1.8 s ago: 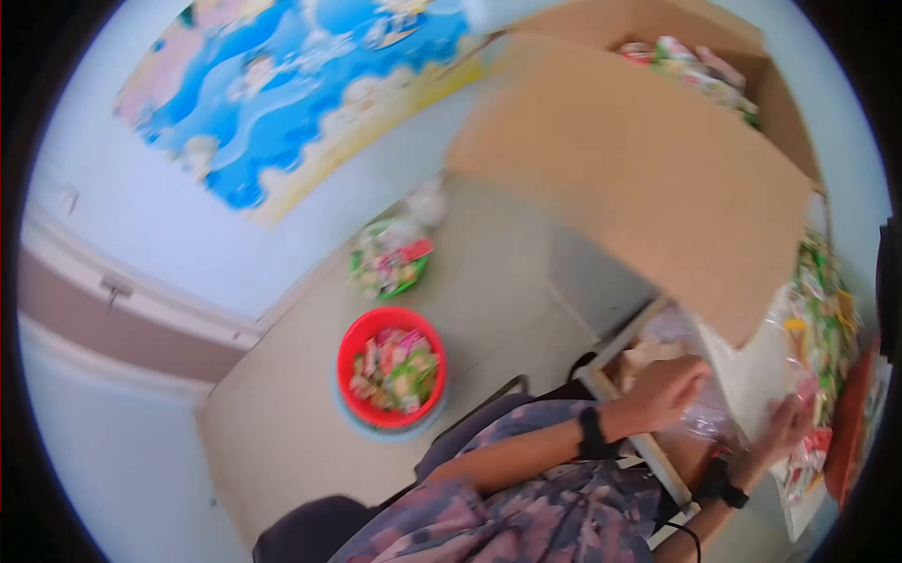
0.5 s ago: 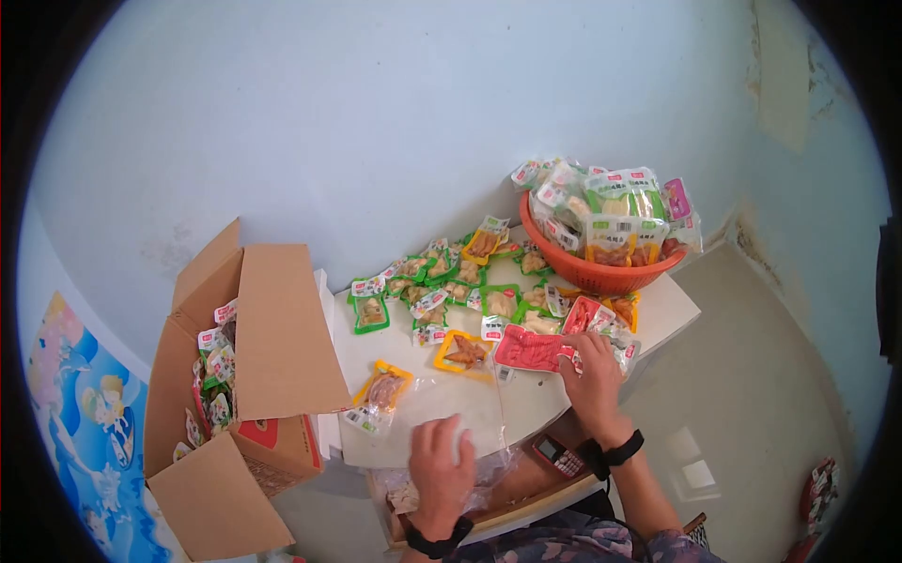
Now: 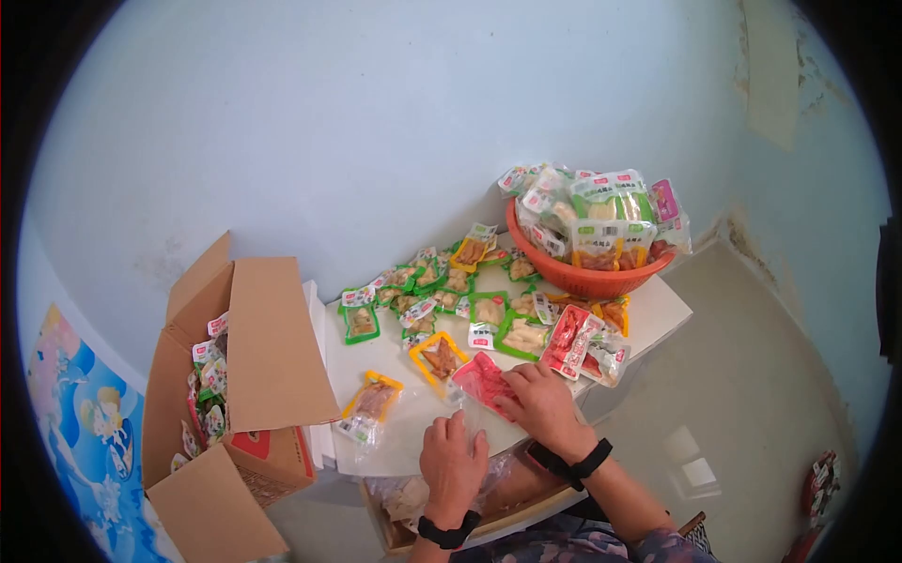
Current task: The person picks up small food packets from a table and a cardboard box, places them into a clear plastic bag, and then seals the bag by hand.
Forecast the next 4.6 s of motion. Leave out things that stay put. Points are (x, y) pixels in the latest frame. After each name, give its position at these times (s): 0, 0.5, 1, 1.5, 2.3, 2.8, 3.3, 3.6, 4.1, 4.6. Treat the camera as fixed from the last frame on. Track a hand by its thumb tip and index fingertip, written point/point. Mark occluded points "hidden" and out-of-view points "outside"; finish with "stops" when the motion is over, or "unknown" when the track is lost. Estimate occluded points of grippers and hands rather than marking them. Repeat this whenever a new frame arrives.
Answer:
clear plastic zip bag: (423, 419) (391, 433) (387, 436) (382, 438) hidden hidden hidden hidden (410, 432) (448, 414)
red snack packet: (486, 383) (472, 387) (485, 352) hidden hidden hidden hidden hidden (488, 357) (488, 357)
left hand: (482, 435)/(464, 413) (446, 437)/(441, 431) (439, 438)/(435, 435) (440, 447)/(436, 446) (439, 452)/(436, 451) (427, 458)/(425, 457) (449, 460)/(447, 459) (445, 436)/(444, 437) (447, 439)/(444, 439) (463, 432)/(463, 429)
right hand: (499, 403)/(507, 380) (483, 420)/(484, 380) (493, 379)/(499, 352) (424, 361)/(433, 355) (405, 293)/(394, 270) (419, 279)/(410, 259) (423, 290)/(413, 270) (428, 307)/(424, 281) (505, 427)/(507, 394) (511, 417)/(518, 411)

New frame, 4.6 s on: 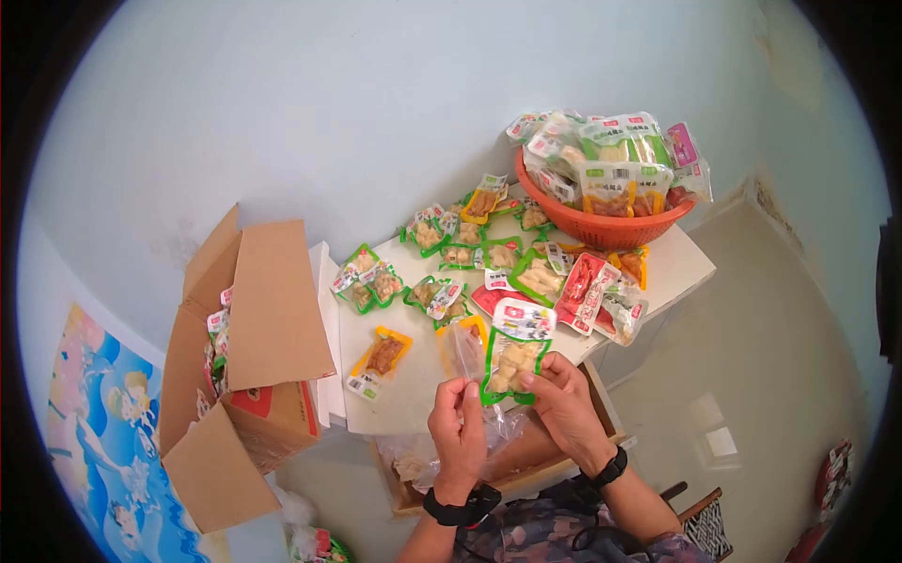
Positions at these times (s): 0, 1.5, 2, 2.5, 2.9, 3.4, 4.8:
clear plastic zip bag: (458, 369) (449, 365) (439, 383) (434, 394) (426, 392) (406, 377) (408, 383)
green-edged snack packet: (514, 356) (523, 373) (436, 402) (425, 403) (401, 402) (382, 393) (389, 390)
green-edged snack packet: (443, 300) (443, 300) (443, 300) (443, 300) (443, 300) (443, 300) (430, 278)
left hand: (473, 388)/(473, 385) (495, 384)/(492, 385) (511, 399)/(507, 396) (482, 397)/(481, 393) (475, 406)/(475, 402) (428, 391)/(433, 389) (456, 401)/(450, 398)
right hand: (523, 373)/(531, 367) (556, 374)/(553, 365) (494, 410)/(485, 396) (477, 398)/(467, 385) (460, 404)/(457, 396) (451, 399)/(448, 400) (433, 279)/(422, 273)

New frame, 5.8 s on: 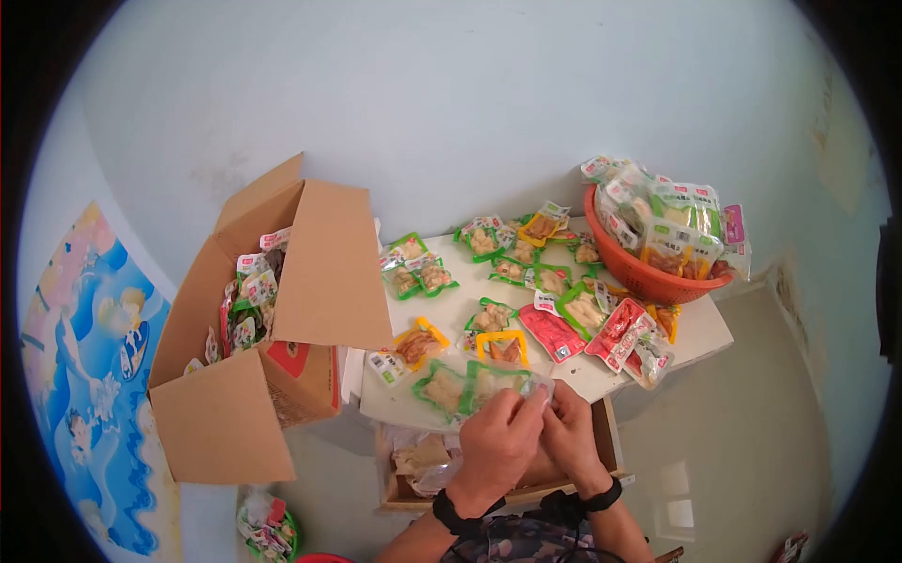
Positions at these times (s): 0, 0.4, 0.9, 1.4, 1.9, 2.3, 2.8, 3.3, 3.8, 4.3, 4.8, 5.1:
clear plastic zip bag: (482, 387) (484, 382) (489, 377) (501, 373) (528, 370) (533, 360) (524, 374) (528, 390) (528, 390) (511, 375) (503, 384) (488, 400)
green-edged snack packet: (444, 387) (454, 393) (464, 391) (467, 391) (488, 397) (488, 390) (482, 396) (501, 414) (501, 414) (470, 395) (458, 399) (449, 401)
green-edged snack packet: (500, 387) (483, 365) (478, 356) (474, 356) (506, 352) (505, 355) (503, 361) (496, 363) (488, 365) (485, 363) (474, 366) (467, 368)
green-edged snack packet: (512, 270) (512, 270) (512, 270) (512, 270) (512, 270) (520, 273) (508, 280) (554, 356) (625, 411) (574, 403) (522, 387) (483, 403)
left hand: (537, 411)/(544, 393) (554, 413)/(549, 387) (446, 396)/(425, 349) (429, 392)/(407, 347) (506, 287)/(508, 270) (521, 284)/(514, 256) (511, 295)/(499, 270) (536, 382)/(554, 340) (538, 433)/(524, 395) (539, 413)/(540, 403) (536, 438)/(549, 414) (537, 445)/(549, 422)
right hand: (533, 402)/(530, 392) (508, 384)/(517, 350) (505, 381)/(520, 342) (538, 378)/(542, 376) (575, 357)/(573, 370) (573, 359)/(573, 366) (570, 363)/(570, 366) (601, 378)/(591, 363) (642, 421)/(633, 418) (592, 415)/(584, 412) (554, 404)/(545, 399) (502, 418)/(494, 409)

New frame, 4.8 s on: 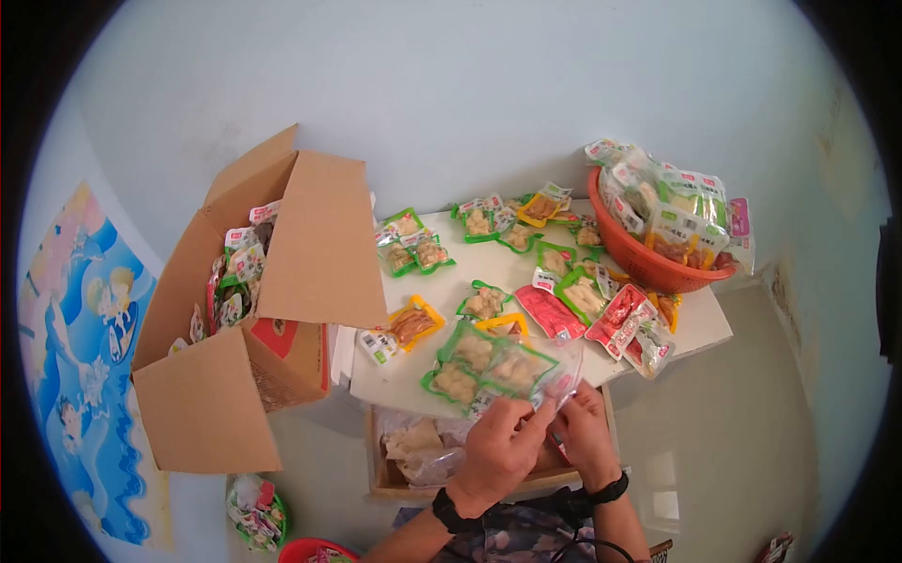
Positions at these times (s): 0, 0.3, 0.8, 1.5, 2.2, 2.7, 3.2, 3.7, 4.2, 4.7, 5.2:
clear plastic zip bag: (505, 369) (488, 385) (477, 380) (504, 396) (516, 401) (486, 365) (486, 365) (517, 399) (493, 388) (480, 382) (488, 378)
green-edged snack packet: (455, 383) (445, 385) (435, 390) (454, 397) (460, 392) (458, 386) (458, 386) (467, 394) (442, 391) (427, 386) (431, 386)
green-edged snack packet: (474, 348) (466, 350) (463, 356) (479, 361) (496, 362) (506, 357) (506, 357) (504, 366) (480, 361) (460, 355) (472, 352)
green-edged snack packet: (521, 372) (481, 388) (470, 395) (473, 401) (474, 407) (476, 407) (479, 407) (483, 408) hidden hidden hidden
green-edged snack packet: (483, 301) (483, 301) (483, 301) (485, 304) (471, 282) (560, 366) (650, 428) (576, 456) (518, 397) (476, 396) hidden
left hand: (536, 426)/(551, 401) (537, 434)/(552, 410) (512, 420)/(512, 407) (478, 318)/(463, 280) (473, 282)/(464, 266) (554, 395)/(536, 360) (594, 475)/(606, 451) (529, 453)/(540, 440) (526, 452)/(545, 431) (538, 455)/(550, 428) (507, 447)/(506, 392)
right hand: (555, 390)/(545, 384) (501, 404)/(492, 395) (510, 411)/(501, 407) (545, 404)/(536, 409) (586, 407)/(577, 411) (624, 430)/(612, 414) (650, 457)/(665, 427) (594, 473)/(601, 452) (538, 404)/(542, 377) (514, 376)/(536, 354) (557, 385)/(558, 379)

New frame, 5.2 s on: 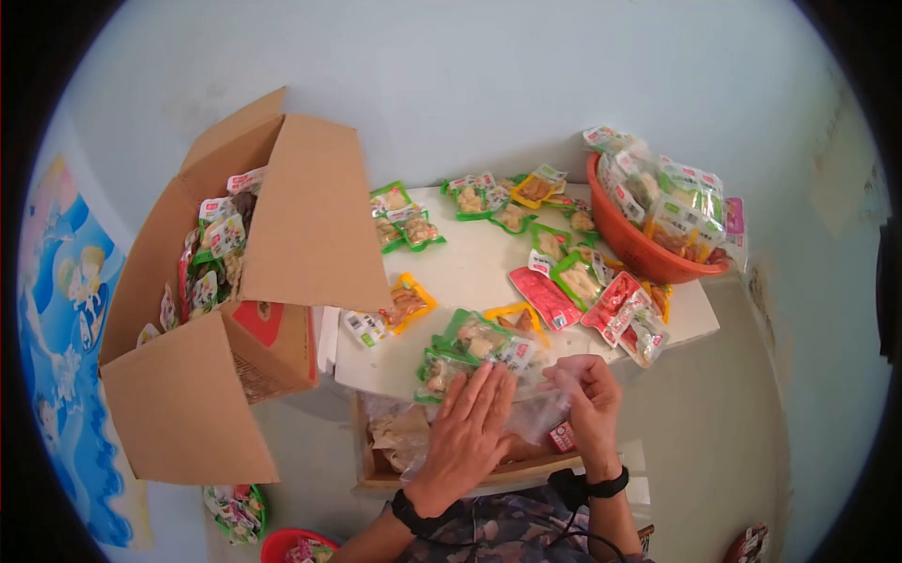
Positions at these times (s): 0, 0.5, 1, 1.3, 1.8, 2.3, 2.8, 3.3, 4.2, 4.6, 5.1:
clear plastic zip bag: (496, 366) (456, 333) (450, 326) (455, 331) (463, 341) (467, 338) (496, 327) (503, 315) (506, 323) (505, 318) (514, 319)
left hand: (509, 437)/(511, 380) (442, 342)/(451, 322) (416, 321)/(433, 316) (449, 373)/(429, 314) (454, 383)/(444, 348) (408, 311)/(430, 293) (411, 298)/(437, 286) (422, 281)/(449, 267) (473, 309)/(486, 295) (460, 292)/(468, 269) (477, 295)/(470, 257)
right hand: (562, 372)/(562, 366) (575, 352)/(579, 329) (473, 384)/(489, 314) (471, 380)/(476, 345) (486, 354)/(483, 341) (518, 299)/(508, 294) (572, 273)/(555, 273) (565, 284)/(552, 270) (563, 298)/(544, 289) (571, 281)/(554, 273) (593, 271)/(579, 260)

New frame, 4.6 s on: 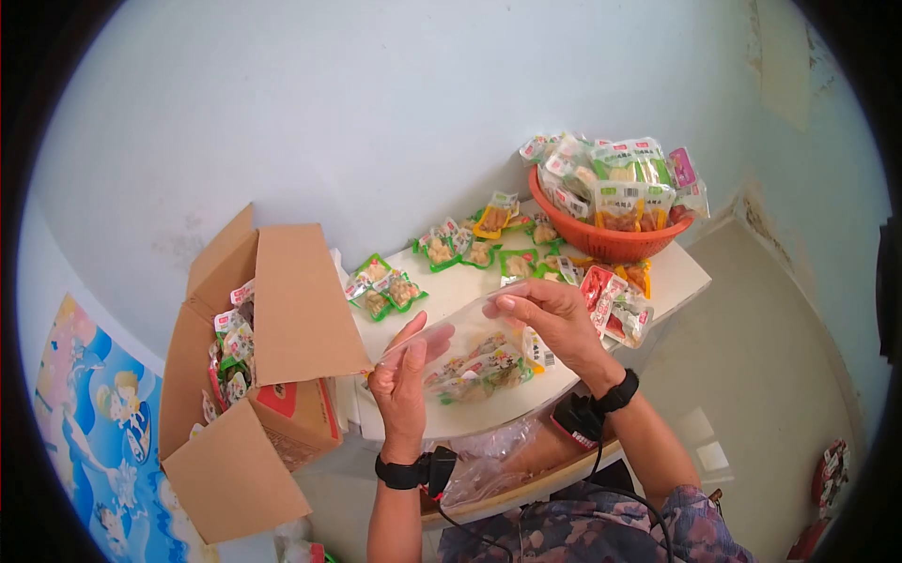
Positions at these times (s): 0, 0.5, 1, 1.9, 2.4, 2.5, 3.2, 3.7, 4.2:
clear plastic zip bag: (465, 349) (469, 348) (515, 349) (464, 363) (469, 359) (474, 356) (482, 340) (482, 368) (483, 369)
left hand: (414, 340)/(423, 319) (421, 339)/(416, 310) (488, 324)/(481, 288) (397, 356)/(403, 349) (395, 358)/(397, 345) (400, 358)/(401, 344) (428, 372)/(435, 369) (432, 394)/(430, 373) (460, 397)/(446, 384)
right hand: (503, 302)/(492, 299) (517, 287)/(504, 282) (517, 300)/(507, 295) (483, 313)/(472, 288) (518, 306)/(514, 300) (526, 305)/(524, 294) (517, 288)/(529, 294) (509, 321)/(510, 317) (520, 327)/(514, 310)

